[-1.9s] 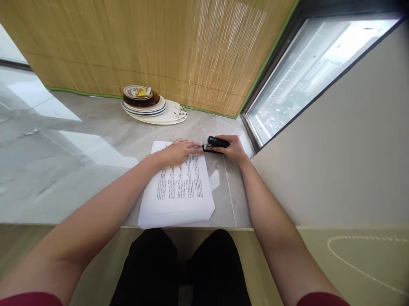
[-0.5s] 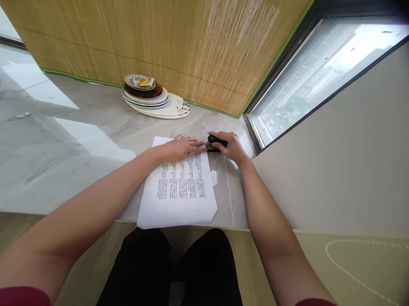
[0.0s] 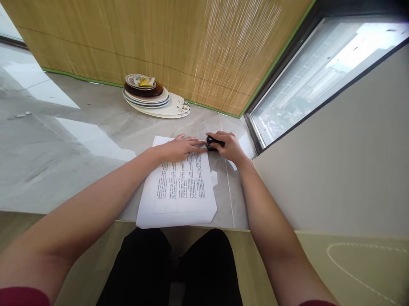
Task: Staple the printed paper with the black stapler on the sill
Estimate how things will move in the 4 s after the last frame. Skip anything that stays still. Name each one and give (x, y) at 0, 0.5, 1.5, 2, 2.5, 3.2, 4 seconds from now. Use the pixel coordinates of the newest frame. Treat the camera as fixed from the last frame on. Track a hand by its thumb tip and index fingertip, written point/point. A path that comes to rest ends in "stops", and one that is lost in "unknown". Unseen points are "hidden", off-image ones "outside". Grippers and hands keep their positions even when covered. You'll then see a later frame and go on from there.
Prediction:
black stapler: (215, 144) (213, 144) (178, 152) (204, 161) (204, 161) (204, 161) (187, 165)
left hand: (191, 152)/(208, 151) (192, 153)/(208, 152) (162, 121)/(166, 125) (161, 123)/(165, 126) (123, 121)/(125, 119) (150, 170)/(156, 159) (167, 181)/(166, 162)
right hand: (212, 143)/(205, 135) (209, 144)/(203, 140) (179, 155)/(180, 148) (216, 137)/(218, 135) (163, 136)/(168, 127) (190, 140)/(188, 134) (197, 175)/(198, 170)

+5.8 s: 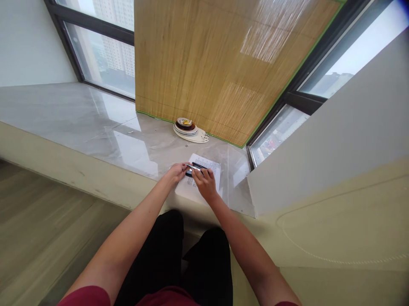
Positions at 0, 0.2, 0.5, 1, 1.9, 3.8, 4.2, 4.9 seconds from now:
black stapler: (197, 171) (198, 168) (202, 170) (204, 171) (205, 174) stops
left hand: (188, 165)/(190, 161) (185, 163)/(185, 161) (189, 164)/(188, 165) (203, 169)/(201, 169) (100, 207)/(107, 204) outside outside (162, 247)/(161, 255)
right hand: (195, 176)/(189, 173) (199, 172)/(193, 168) (202, 171)/(204, 166) (201, 174)/(199, 176) (215, 172)/(215, 171) unknown

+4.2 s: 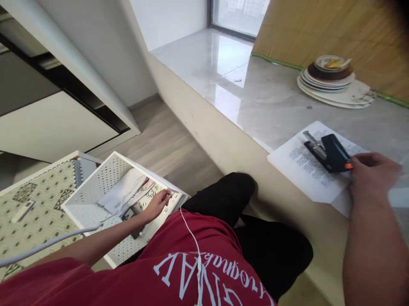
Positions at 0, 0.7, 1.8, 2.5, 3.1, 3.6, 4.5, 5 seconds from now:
black stapler: (330, 152) (330, 152) (331, 146) (333, 146) (334, 145) (331, 146) (321, 141) outside
long strip of staples: hidden (238, 187) (306, 120) (308, 116) (308, 126) hidden hidden hidden
left hand: (171, 194)/(171, 196) (244, 188)/(238, 193) (318, 119)/(312, 124) (317, 119)/(317, 115) (312, 131)/(313, 133) (315, 133)/(315, 134) (310, 138)/(317, 127) (326, 125)/(325, 126)

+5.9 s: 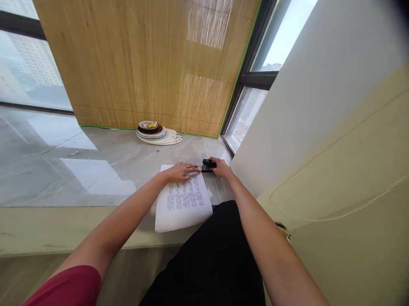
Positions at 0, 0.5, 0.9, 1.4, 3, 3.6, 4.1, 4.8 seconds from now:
black stapler: (209, 166) (207, 166) (206, 165) (204, 164) (203, 162) (214, 158) (197, 163) (191, 169)
printed paper sheets: (183, 196) (183, 200) (184, 193) (187, 192) (188, 191) (188, 191) (188, 191) (182, 186)
left hand: (189, 178)/(200, 173) (190, 179)/(202, 174) (191, 178)/(197, 174) (189, 181)/(198, 174) (189, 182)/(198, 175) (189, 180)/(195, 170) (182, 168)/(185, 167) (175, 164)/(179, 163)
right hand: (212, 169)/(206, 162) (207, 168)/(202, 161) (206, 169)/(200, 160) (200, 166)/(195, 159) (201, 165)/(196, 160) (215, 163)/(214, 157) (195, 165)/(197, 160) (191, 172)/(189, 164)

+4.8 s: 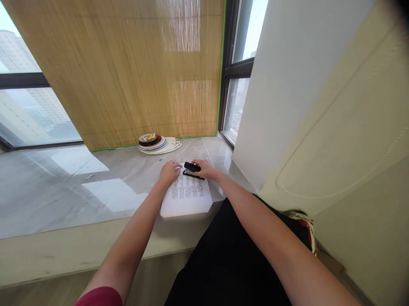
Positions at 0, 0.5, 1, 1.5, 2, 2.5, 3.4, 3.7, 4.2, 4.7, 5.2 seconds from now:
black stapler: (193, 171) (190, 165) (192, 171) (193, 172) (190, 171) (184, 163) (191, 175) stops
long strip of staples: hidden hidden hidden hidden hidden hidden hidden hidden (159, 160) (162, 164) (168, 161)
left hand: (178, 169)/(182, 167) (177, 170)/(182, 167) (176, 168)/(182, 166) (173, 157)/(181, 165) (167, 154)/(177, 161) (167, 157)/(175, 156) (171, 154)/(170, 149) (174, 154)/(173, 149) (161, 158)/(160, 158) (164, 165)/(165, 164) (169, 158)/(168, 155)
right hand: (194, 174)/(190, 167) (194, 172)/(191, 167) (202, 175)/(196, 170) (202, 172)/(196, 170) (191, 175)/(189, 170) (186, 165)/(182, 166) (184, 170)/(185, 166) (175, 163)/(172, 162) (202, 154)/(201, 153) (208, 153)/(211, 150) (199, 154)/(201, 161)

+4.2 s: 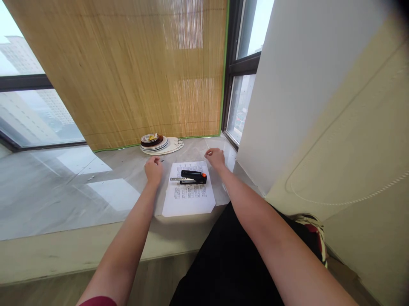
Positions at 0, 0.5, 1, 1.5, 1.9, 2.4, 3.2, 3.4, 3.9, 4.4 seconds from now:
black stapler: (193, 177) (193, 177) (193, 177) (193, 177) (192, 177) (201, 170) (208, 168) (201, 168) (207, 164) (213, 165)
long strip of staples: (160, 161) (164, 165) (169, 162) (175, 162) (179, 164) (185, 168) hidden hidden hidden hidden
left hand: (163, 159)/(162, 159) (166, 166)/(167, 165) (171, 159)/(170, 156) (178, 161)/(177, 158) (181, 165)/(182, 163) (187, 172)/(188, 168) (187, 172)/(188, 170) (189, 172)/(186, 166) (192, 172)/(192, 168) (195, 181)/(200, 174)
right hand: (205, 155)/(204, 154) (211, 153)/(214, 150) (202, 155)/(203, 161) (202, 156)/(201, 158) (188, 181)/(188, 175) (196, 172)/(198, 170) (204, 170)/(205, 168) (199, 171)/(199, 169) (205, 166)/(204, 164) (212, 168)/(212, 166)

